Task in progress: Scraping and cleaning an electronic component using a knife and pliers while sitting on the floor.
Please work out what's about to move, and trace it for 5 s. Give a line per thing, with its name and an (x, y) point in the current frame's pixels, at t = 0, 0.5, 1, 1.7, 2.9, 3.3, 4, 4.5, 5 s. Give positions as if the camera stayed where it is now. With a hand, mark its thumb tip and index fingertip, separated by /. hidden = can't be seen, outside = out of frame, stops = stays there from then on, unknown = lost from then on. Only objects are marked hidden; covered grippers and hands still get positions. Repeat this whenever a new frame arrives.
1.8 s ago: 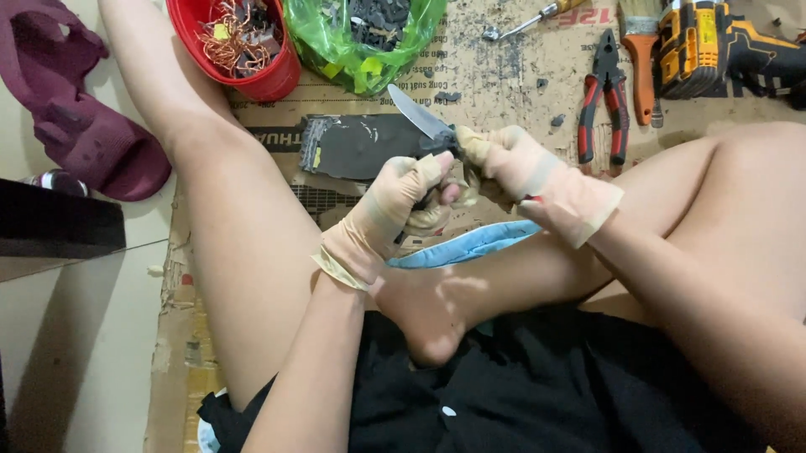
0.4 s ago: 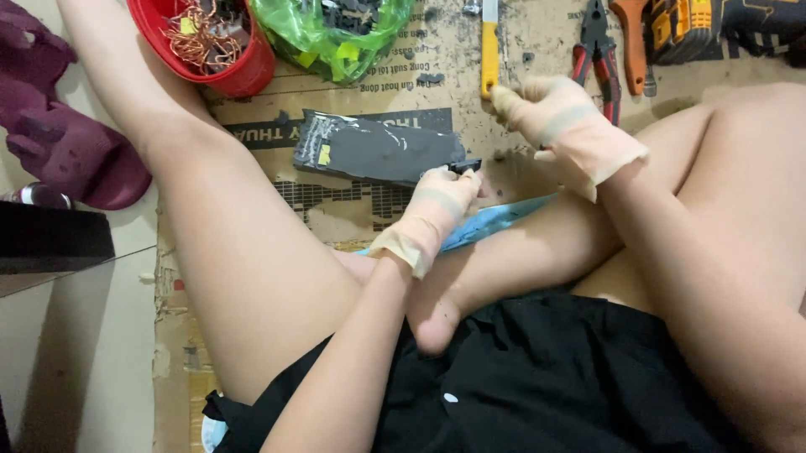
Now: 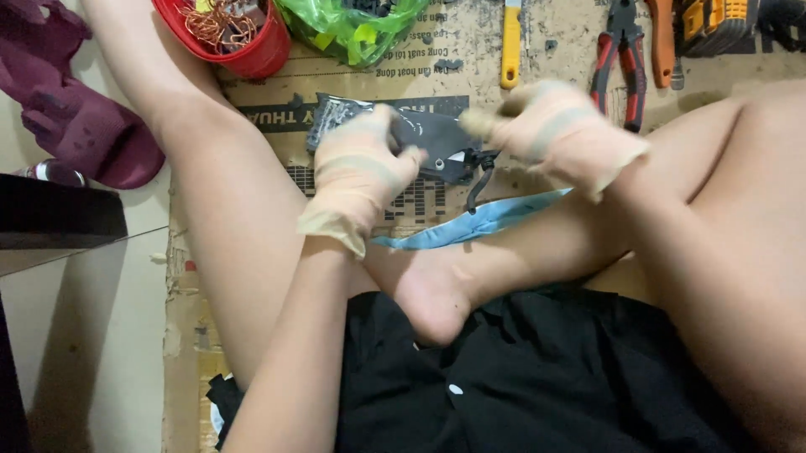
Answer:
black rectangular electronic module: (397, 138) (377, 140) (389, 138) (368, 148) (308, 156) (327, 146) (348, 130) (347, 134) (342, 136)
short black cable with grommet: (481, 179) (465, 171) (466, 186) (459, 203) (480, 157) (482, 117) (461, 95) (466, 102) (473, 109)
left hand: (418, 159)/(402, 133) (449, 189)/(451, 114) (463, 84)/(464, 73) (475, 73)/(457, 114) (440, 72)/(416, 117) (445, 48)/(432, 88) (462, 38)/(439, 85) (471, 56)/(440, 98) (473, 57)/(443, 106)
right hand: (467, 120)/(506, 110) (455, 167)/(473, 171) (457, 150)/(465, 152) (450, 170)/(481, 170) (473, 184)/(467, 190) (471, 136)/(463, 137) (461, 117)/(460, 118) (475, 119)/(474, 128) (469, 124)/(466, 125)

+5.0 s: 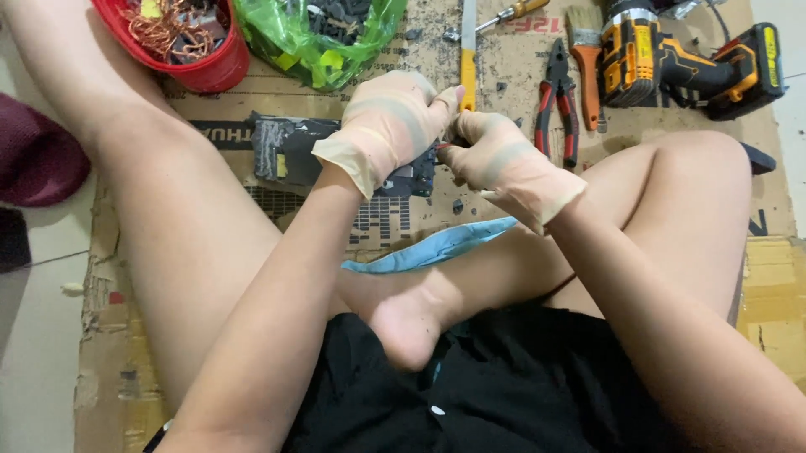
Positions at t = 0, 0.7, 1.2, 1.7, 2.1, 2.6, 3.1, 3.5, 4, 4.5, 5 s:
black rectangular electronic module: (343, 156) (347, 159) (341, 155) (338, 158) (339, 153) (337, 151) (336, 151) (334, 153) (333, 154) (321, 160) (321, 159)
red and black pliers: (557, 92) (557, 92) (557, 92) (557, 92) (557, 92) (561, 90) (576, 114) (470, 190) (450, 182) (420, 152) (417, 146)
short black cable with grommet: (453, 142) (449, 191) (469, 169) (475, 177) (474, 164) stops
left hand: (454, 94)/(418, 135) (453, 93)/(421, 130) (435, 66)/(402, 111) (438, 76)/(405, 114) (438, 68)/(398, 116) (435, 64)/(403, 108) (414, 51)/(397, 88) (411, 60)/(403, 87) (413, 61)/(403, 91) (410, 51)/(397, 82) (433, 63)/(419, 87)
right hand: (445, 155)/(441, 155) (484, 128)/(476, 133) (554, 93)/(545, 98) (471, 217)/(485, 184) (465, 177)/(466, 155) (524, 107)/(573, 126) (567, 136)/(563, 144) (465, 223)/(458, 215) (462, 231)/(451, 230) (421, 201)/(441, 189) (421, 189)/(442, 173)

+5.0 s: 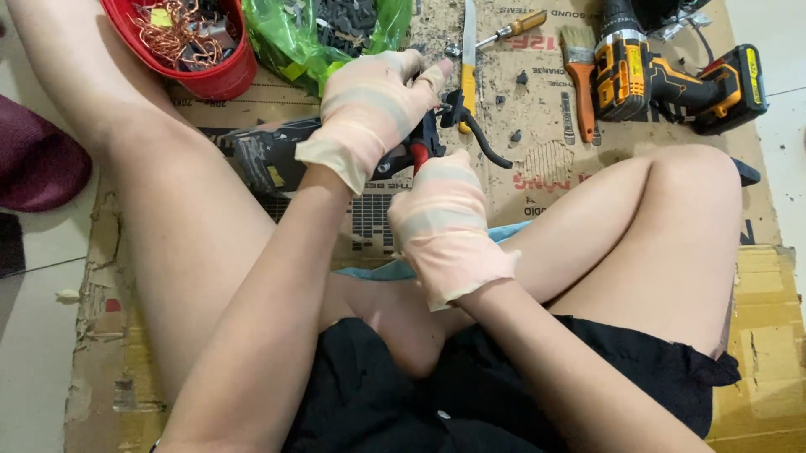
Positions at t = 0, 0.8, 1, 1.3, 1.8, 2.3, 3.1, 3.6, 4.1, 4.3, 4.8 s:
black rectangular electronic module: (321, 154) (301, 152) (302, 151) (299, 150) (300, 150) (306, 147) (311, 149) (314, 146) (314, 144) (310, 144) (307, 147)
red and black pliers: (421, 146) (435, 151) (438, 143) (432, 140) (453, 141) (478, 170) (485, 204) (463, 162) (459, 184) (445, 188) (442, 172)
left hand: (441, 66)/(422, 89) (412, 65)/(402, 76) (408, 62)/(399, 69) (408, 23)/(382, 70) (381, 2)/(374, 64) (351, 0)/(365, 42) (368, 11)/(370, 45) (398, 12)/(383, 76) (380, 4)/(372, 63) (379, 0)/(371, 63) (368, 2)/(366, 51)
right hand: (420, 189)/(441, 174) (447, 190)/(460, 190) (449, 180)/(461, 173) (448, 179)/(451, 175) (458, 170)/(439, 186) (506, 196)/(452, 208) (515, 234)/(445, 227) (476, 223)/(448, 191) (475, 240)/(455, 217) (464, 234)/(448, 223) (462, 217)/(455, 216)

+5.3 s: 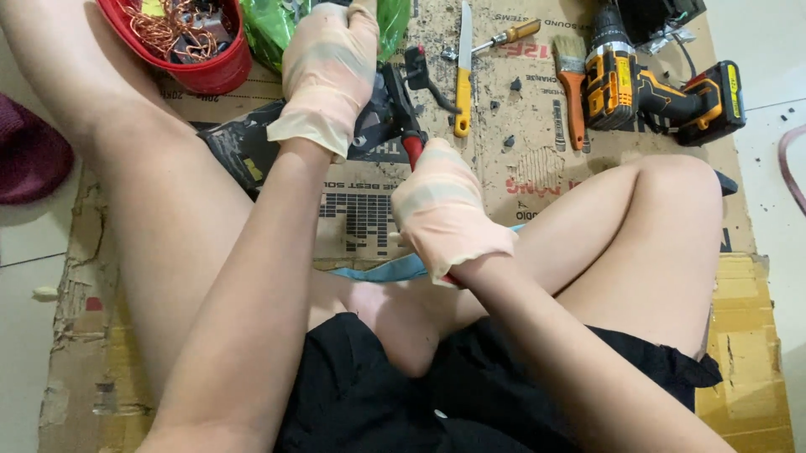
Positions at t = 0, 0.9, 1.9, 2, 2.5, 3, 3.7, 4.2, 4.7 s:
black rectangular electronic module: (300, 138) (293, 115) (361, 120) (361, 120) (361, 120) (361, 120) (361, 120) (328, 124) (326, 137)
red and black pliers: (411, 136) (383, 160) (412, 156) (411, 155) (408, 147) (412, 171) (416, 168) (462, 152) (500, 150)
short black cable with grommet: (432, 88) (432, 88) (432, 88) (432, 88) (504, 137) (483, 159) hidden hidden hidden
left hand: outside/(358, 43) outside (432, 31)/(377, 63) (457, 86)/(400, 43) (450, 121)/(459, 115) (459, 140)/(460, 144) (406, 68)/(417, 30) (347, 107)/(341, 94) (457, 76)/(428, 100)
right hand: (419, 183)/(423, 175) (394, 214)/(355, 169) (426, 213)/(406, 166) (424, 208)/(408, 167) (419, 184)/(420, 139) (406, 190)/(412, 189) (420, 212)/(399, 177) (468, 194)/(457, 163) (494, 187)/(464, 132)

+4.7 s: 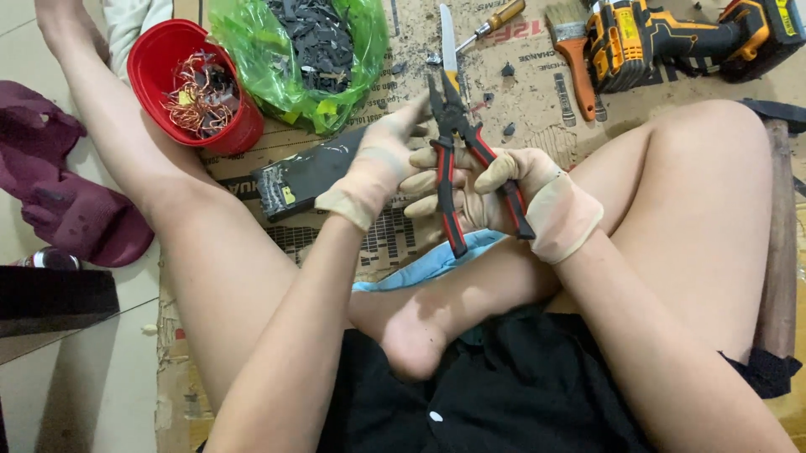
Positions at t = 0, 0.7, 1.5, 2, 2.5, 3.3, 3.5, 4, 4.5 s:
red and black pliers: (463, 154) (510, 125) (489, 147) (477, 173) (477, 173) (477, 173) (473, 154) (479, 154) (558, 88)
left hand: (435, 86)/(428, 111) (391, 136)/(379, 142) (473, 85)/(475, 81) (390, 191)/(393, 178) (412, 204)/(413, 192) (361, 202)/(354, 208) (370, 238)/(352, 239) (423, 198)/(423, 173) (346, 184)/(315, 139)
right hand: (461, 192)/(428, 145) (498, 156)/(499, 143) (481, 177)/(483, 179) (566, 133)/(573, 132) (706, 89)/(705, 87) (535, 103)/(547, 92) (456, 209)/(495, 163) (472, 153)/(485, 146) (570, 104)/(584, 97)

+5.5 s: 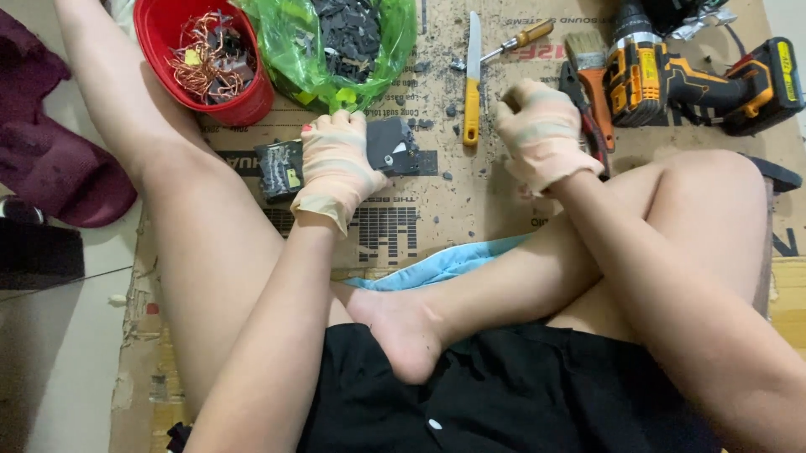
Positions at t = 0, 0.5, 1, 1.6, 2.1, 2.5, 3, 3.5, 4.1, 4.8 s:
black rectangular electronic module: (340, 156) (336, 159) (342, 158) (344, 159) (346, 158) (326, 103) (302, 104) (328, 122) (328, 154) (315, 185)
orange-handled paintbrush: (592, 83) (592, 83) (592, 83) (597, 84) (555, 77) (566, 97) (352, 215) (443, 134) (465, 113) (457, 175)
left hand: (381, 179)/(356, 125) (371, 173)/(357, 130) (382, 174)/(361, 124) (389, 171)/(363, 125) (402, 177)/(368, 129) (352, 141)/(313, 73) (327, 136)/(291, 76) (353, 157)/(321, 85) (369, 181)/(348, 111) (344, 214)/(340, 167)
right hand: (502, 104)/(508, 110) (548, 91)/(555, 96) (621, 98)/(634, 110) (612, 89)/(635, 98) (549, 79)/(591, 52) (573, 111)/(555, 89) (364, 198)/(355, 193) (450, 135)/(442, 127) (470, 103)/(469, 102) (468, 176)/(462, 172)

